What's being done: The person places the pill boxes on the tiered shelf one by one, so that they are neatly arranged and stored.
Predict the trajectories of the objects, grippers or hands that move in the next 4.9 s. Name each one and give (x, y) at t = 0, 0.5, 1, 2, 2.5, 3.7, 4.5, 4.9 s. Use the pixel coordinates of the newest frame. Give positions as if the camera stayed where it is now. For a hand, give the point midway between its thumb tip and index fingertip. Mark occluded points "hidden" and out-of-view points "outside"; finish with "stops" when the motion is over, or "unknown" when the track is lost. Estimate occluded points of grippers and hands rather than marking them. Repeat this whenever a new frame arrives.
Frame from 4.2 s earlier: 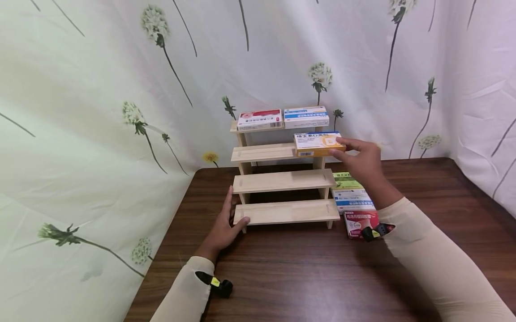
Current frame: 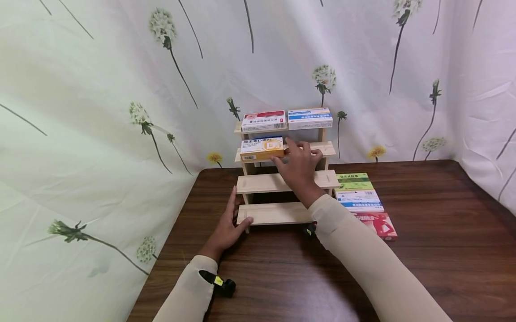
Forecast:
right hand: (268, 148) (271, 147) (281, 148) (316, 151) (331, 162) (363, 194) (376, 220) (375, 225)

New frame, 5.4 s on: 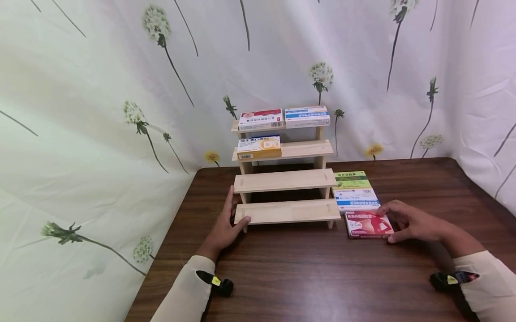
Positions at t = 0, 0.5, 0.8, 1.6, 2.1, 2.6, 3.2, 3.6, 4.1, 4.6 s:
red pill box: (369, 224) (369, 225) (370, 226) (373, 227) (376, 223) (378, 208) (379, 183) (375, 169) (363, 160) (344, 153)
right hand: (372, 225) (373, 225) (372, 226) (376, 225) (379, 221) (381, 208) (383, 184) (380, 170) (369, 160) (347, 151)

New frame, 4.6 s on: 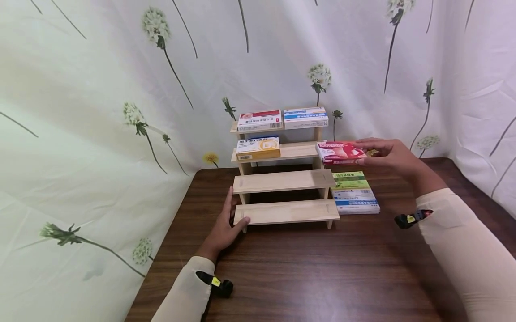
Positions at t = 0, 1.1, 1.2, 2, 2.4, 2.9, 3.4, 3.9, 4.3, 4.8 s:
red pill box: (342, 153) (319, 144) (318, 144) (309, 145) stops
right hand: (346, 151) (322, 143) (320, 143) (312, 145) (311, 145) (310, 145) (311, 144) (316, 147) (328, 149) (340, 151)

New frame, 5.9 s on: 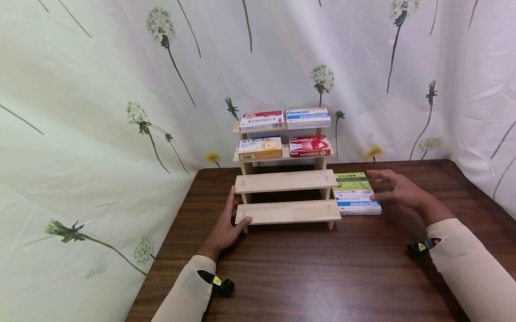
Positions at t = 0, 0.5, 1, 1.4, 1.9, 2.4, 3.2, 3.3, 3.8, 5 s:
right hand: (357, 183) (359, 191) (358, 196) (358, 198) (358, 199) (357, 200) (359, 201) (360, 201) (360, 202) (368, 200)

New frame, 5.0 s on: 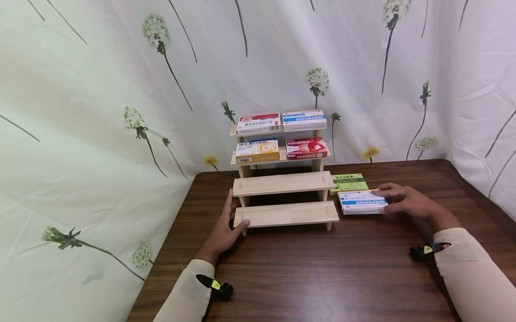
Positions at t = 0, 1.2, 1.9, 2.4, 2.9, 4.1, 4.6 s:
blue and white pill box: (363, 202) (368, 184) (370, 173) (368, 171) (360, 174) (339, 176) (329, 179)
right hand: (366, 201) (371, 184) (374, 172) (373, 171) (366, 174) (346, 178) (335, 180)

